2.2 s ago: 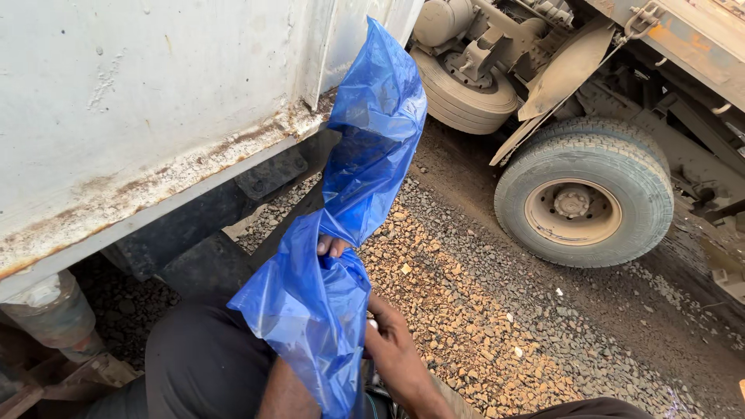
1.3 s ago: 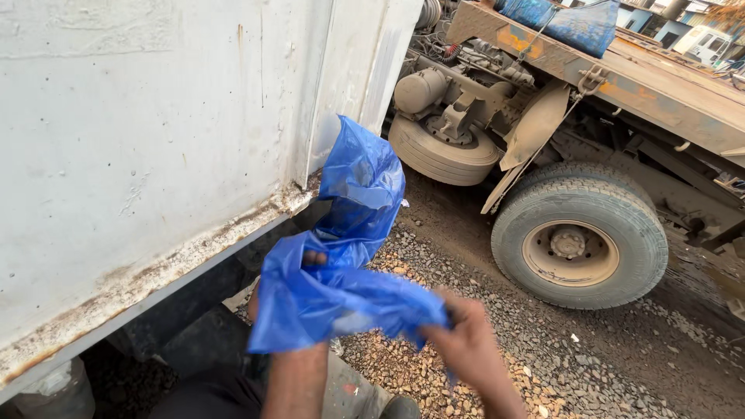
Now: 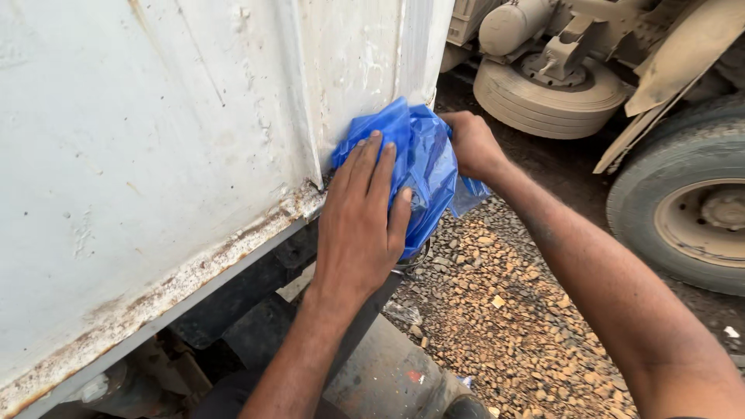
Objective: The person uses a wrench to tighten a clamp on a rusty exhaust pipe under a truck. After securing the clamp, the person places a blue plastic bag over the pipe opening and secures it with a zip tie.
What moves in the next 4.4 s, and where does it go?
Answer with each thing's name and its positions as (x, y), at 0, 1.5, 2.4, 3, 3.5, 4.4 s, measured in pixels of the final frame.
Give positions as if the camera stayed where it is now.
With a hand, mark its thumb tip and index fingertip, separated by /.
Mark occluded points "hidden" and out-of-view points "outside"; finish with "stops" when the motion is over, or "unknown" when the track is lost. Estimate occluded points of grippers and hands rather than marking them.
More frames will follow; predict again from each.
blue plastic bag: (407, 169) (399, 195) (391, 205) (391, 209) (392, 208) (391, 200)
slim metal wrench: hidden hidden (482, 363) (449, 369) (385, 376) (340, 355)
metal hose clamp: (412, 261) (412, 261) (412, 261) (385, 264) (379, 259) hidden
left hand: (403, 192)/(381, 145) (333, 253)/(331, 217) (319, 258)/(321, 246) (350, 238)/(358, 244) (348, 241)/(351, 243) (349, 254)/(341, 240)
right hand: (427, 146)/(430, 126) (418, 219)/(423, 205) (420, 275)/(425, 299) (381, 302)/(393, 317) (359, 293)/(359, 293) (364, 274)/(357, 272)

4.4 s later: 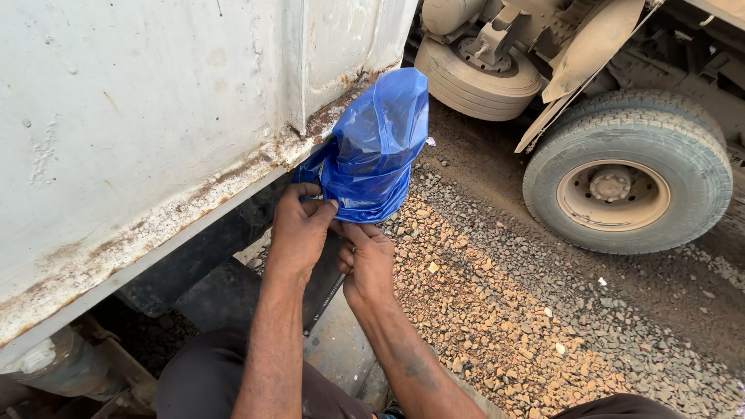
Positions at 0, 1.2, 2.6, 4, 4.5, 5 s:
slim metal wrench: (327, 300) (341, 294) hidden (402, 269) (405, 259) (401, 278)
left hand: (333, 203)/(321, 190) (344, 202)/(344, 206) (360, 203)/(345, 196) (342, 202)/(325, 186) (344, 199)/(328, 180) (343, 203)/(338, 196)
right hand: (347, 222)/(341, 220) (374, 209)/(373, 232) (398, 223)/(399, 229) (396, 212)/(390, 195) (402, 198)/(390, 195) (392, 211)/(403, 193)

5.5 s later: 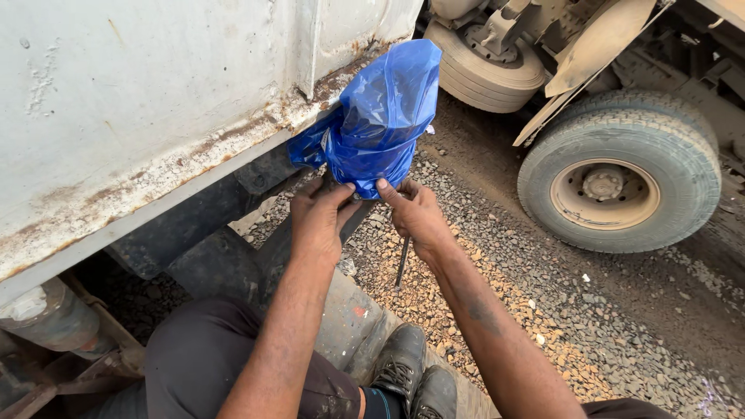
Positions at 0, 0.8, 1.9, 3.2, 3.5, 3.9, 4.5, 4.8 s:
blue plastic bag: (382, 121) (386, 116) (383, 117) (370, 116) (377, 116) (387, 113) (391, 109) (420, 96)
slim metal wrench: (403, 256) (394, 258) (409, 256) (434, 205) (441, 189) (443, 197) (475, 168) (494, 150)
metal hose clamp: (347, 181) (374, 196) (370, 196) (342, 193) (342, 194) (352, 192) (364, 184) hidden
left hand: (349, 188)/(339, 171) (366, 183)/(356, 182) (359, 173)/(354, 178) (316, 165)/(328, 170) (327, 170)/(328, 171) (340, 163)/(335, 168) (329, 143)/(348, 162) (402, 120)/(379, 109)
right hand: (381, 182)/(386, 194) (388, 186)/(389, 191) (397, 184)/(419, 180) (369, 210)/(346, 188) (373, 210)/(353, 188) (372, 209)/(363, 182) (392, 193)/(381, 178) (473, 49)/(458, 38)

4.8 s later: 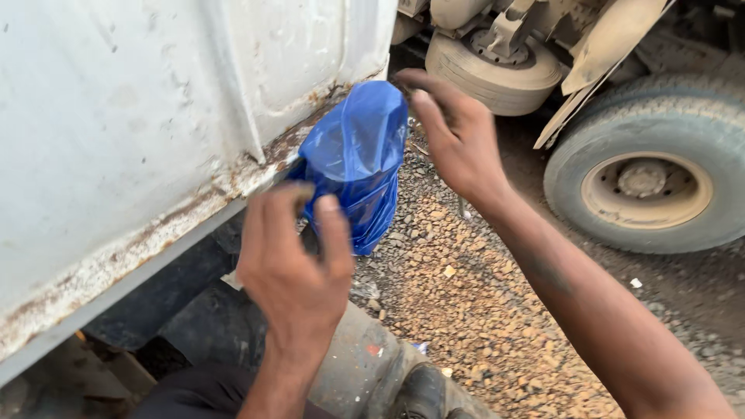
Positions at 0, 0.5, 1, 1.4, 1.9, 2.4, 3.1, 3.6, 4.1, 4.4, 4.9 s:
blue plastic bag: (355, 163) (394, 175) (389, 180) (382, 179) (372, 180) (370, 179) (356, 176) (356, 176) (347, 181) stops
slim metal wrench: (461, 204) (434, 183) (441, 195) (446, 199) (440, 189) (445, 193) (448, 216) (441, 217) (463, 200) (419, 185) (425, 186)
left hand: (334, 195)/(312, 182) (433, 149)/(394, 88) (412, 136)/(430, 98) (402, 150)/(396, 81) (400, 151)/(399, 89) (384, 130)/(398, 80) (332, 218)/(332, 171) (327, 257)/(309, 235) (329, 267)/(305, 243) (331, 270)/(301, 240) (347, 268)/(303, 235)
right hand: (420, 97)/(405, 84) (417, 91)/(396, 114) (424, 102)/(403, 121) (428, 97)/(415, 134) (424, 100)/(401, 102) (425, 105)/(402, 99) (436, 136)/(421, 133) (435, 133)/(423, 122) (387, 145)/(384, 132) (395, 94)/(393, 96) (419, 92)/(413, 92)

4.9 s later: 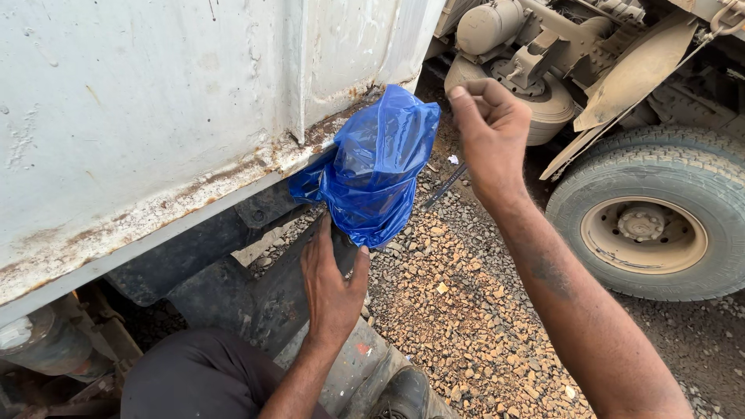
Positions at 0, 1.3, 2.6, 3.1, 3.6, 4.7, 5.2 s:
slim metal wrench: (448, 183) (421, 298) (425, 306) (430, 293) (430, 289) (412, 292) (396, 296)
metal hose clamp: hidden hidden (414, 242) (408, 240) (398, 238) (382, 239) (371, 238)
left hand: (365, 250)/(328, 214) (382, 238)/(372, 229) (411, 243)/(418, 226) (411, 245)/(400, 229) (397, 250)/(397, 225) (380, 251)/(375, 228) (362, 238)/(353, 235)
right hand: (456, 97)/(450, 97) (386, 245)/(380, 252) (411, 245)/(400, 237) (410, 244)/(403, 244) (403, 240)/(398, 242) (392, 241)/(387, 238) (381, 233)/(382, 240)

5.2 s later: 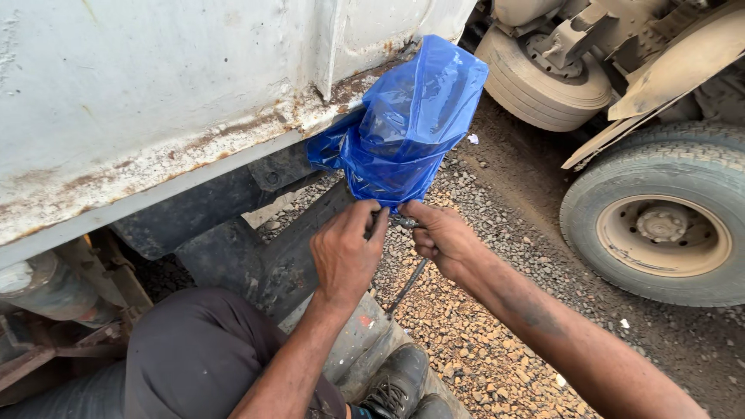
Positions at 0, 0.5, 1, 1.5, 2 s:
left hand: (384, 213)/(375, 208) (389, 245)/(389, 218) (391, 250)/(388, 209) (382, 242)/(386, 210) (381, 250)/(381, 213)

